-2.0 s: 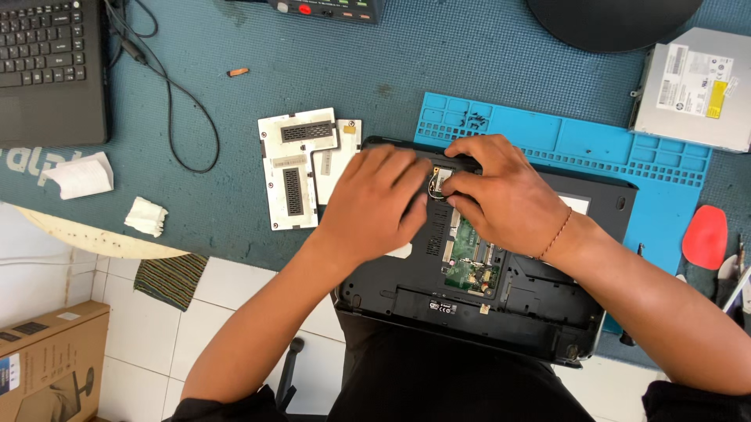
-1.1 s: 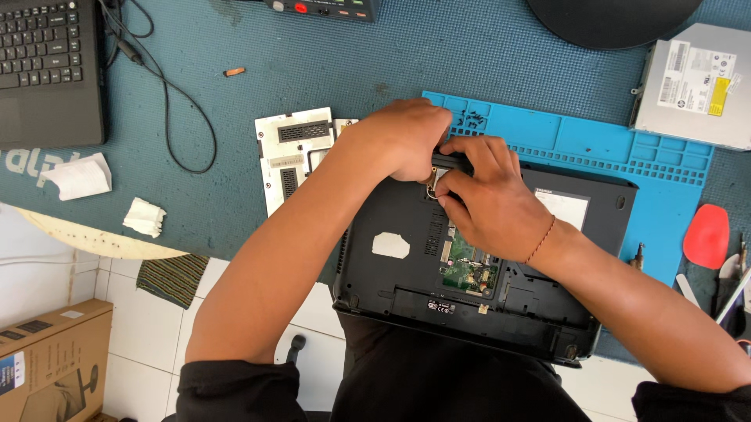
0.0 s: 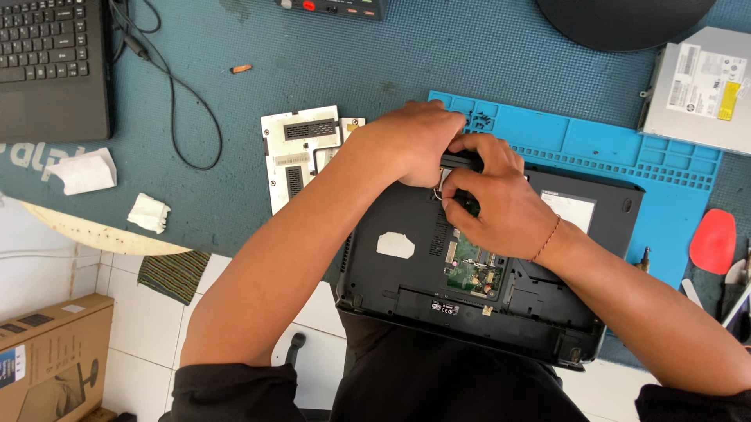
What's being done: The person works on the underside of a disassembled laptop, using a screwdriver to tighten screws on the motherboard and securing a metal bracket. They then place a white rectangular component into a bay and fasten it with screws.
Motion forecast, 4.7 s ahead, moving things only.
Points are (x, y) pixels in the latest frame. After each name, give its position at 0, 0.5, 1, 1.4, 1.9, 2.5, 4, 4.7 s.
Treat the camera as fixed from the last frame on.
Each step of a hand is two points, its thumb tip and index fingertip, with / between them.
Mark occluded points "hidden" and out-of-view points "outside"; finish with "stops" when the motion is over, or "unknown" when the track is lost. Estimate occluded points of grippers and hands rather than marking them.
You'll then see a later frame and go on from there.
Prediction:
left hand: (429, 178)/(447, 153) (429, 178)/(445, 153) (430, 181)/(443, 149) (428, 181)/(442, 150) (430, 184)/(445, 143) (432, 183)/(448, 144) (436, 173)/(439, 132) (441, 165)/(458, 141)

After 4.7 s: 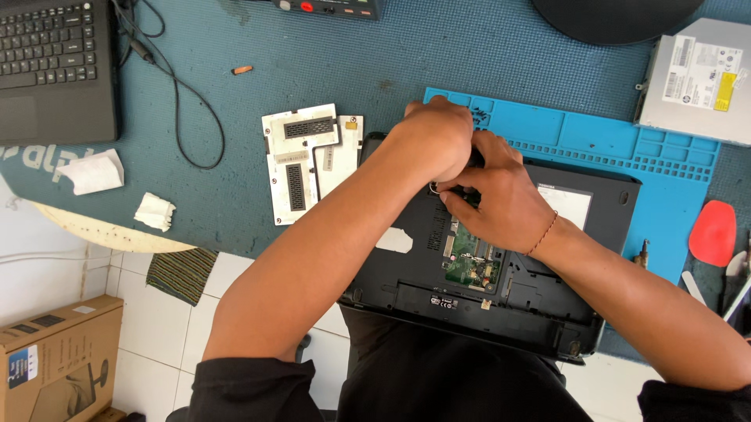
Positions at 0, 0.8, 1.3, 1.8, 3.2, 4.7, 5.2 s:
left hand: (438, 162)/(455, 139) (428, 173)/(438, 147) (422, 175)/(434, 143) (424, 177)/(437, 149) (426, 175)/(445, 148) (427, 178)/(441, 148) (430, 168)/(441, 148)

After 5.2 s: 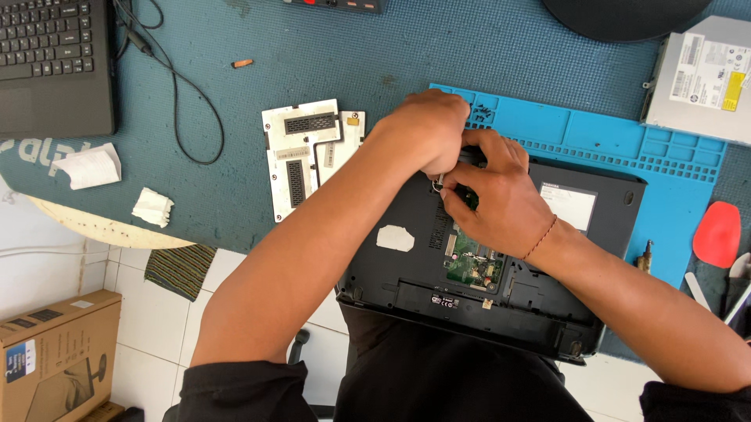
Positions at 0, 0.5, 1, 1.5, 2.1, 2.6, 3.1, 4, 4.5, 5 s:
left hand: (433, 164)/(444, 144) (436, 160)/(443, 143) (437, 154)/(443, 146) (438, 155)/(443, 147) (438, 154)/(444, 142) (441, 157)/(450, 143) (458, 145)/(462, 142) (431, 163)/(437, 136) (441, 228)/(431, 198) (449, 232)/(429, 186)
right hand: (446, 188)/(450, 191) (447, 186)/(449, 191) (447, 188)/(448, 191) (446, 191)/(450, 192) (448, 188)/(447, 190) (450, 189)/(441, 187) (446, 200)/(446, 196) (446, 189)/(443, 183) (448, 177)/(441, 179) (447, 179)/(445, 176)

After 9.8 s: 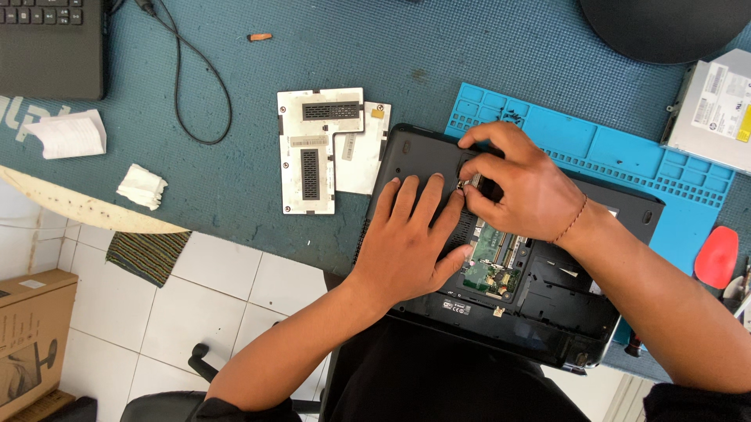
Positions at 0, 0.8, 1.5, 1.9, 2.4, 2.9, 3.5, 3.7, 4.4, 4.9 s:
right hand: (469, 186)/(466, 179) (472, 184)/(466, 182) (472, 184)/(471, 180) (474, 187)/(471, 180) (470, 185)/(466, 182) (478, 195)/(469, 188) stops

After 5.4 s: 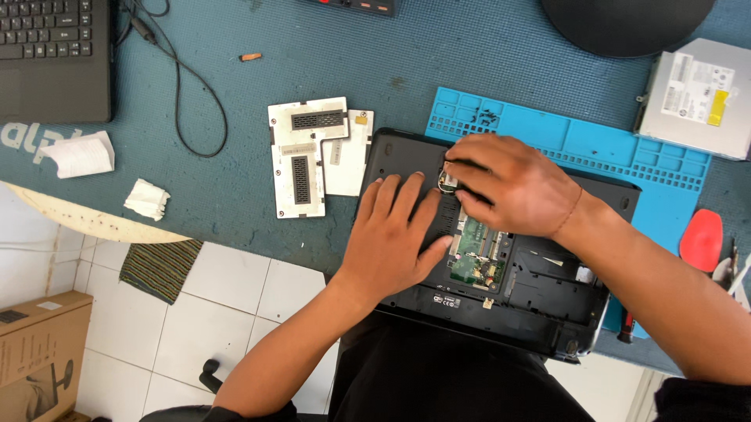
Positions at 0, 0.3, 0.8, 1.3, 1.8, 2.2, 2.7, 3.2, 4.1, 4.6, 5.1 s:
left hand: (450, 236)/(435, 193) (426, 240)/(413, 200) (420, 269)/(407, 221) (424, 264)/(407, 219) (428, 261)/(407, 222) (463, 264)/(487, 269) (479, 267)/(481, 275) (491, 274)/(486, 275) (490, 271)/(489, 267) (488, 267)/(483, 271) (491, 268)/(484, 275)
right hand: (457, 190)/(451, 171) (535, 209)/(534, 184) (562, 258)/(565, 240) (559, 253)/(565, 237) (559, 256)/(565, 237) (559, 256)/(567, 237) (556, 254)/(563, 238) (515, 283)/(515, 281) (510, 274)/(504, 274) (505, 278)/(500, 281) (510, 277)/(498, 283)

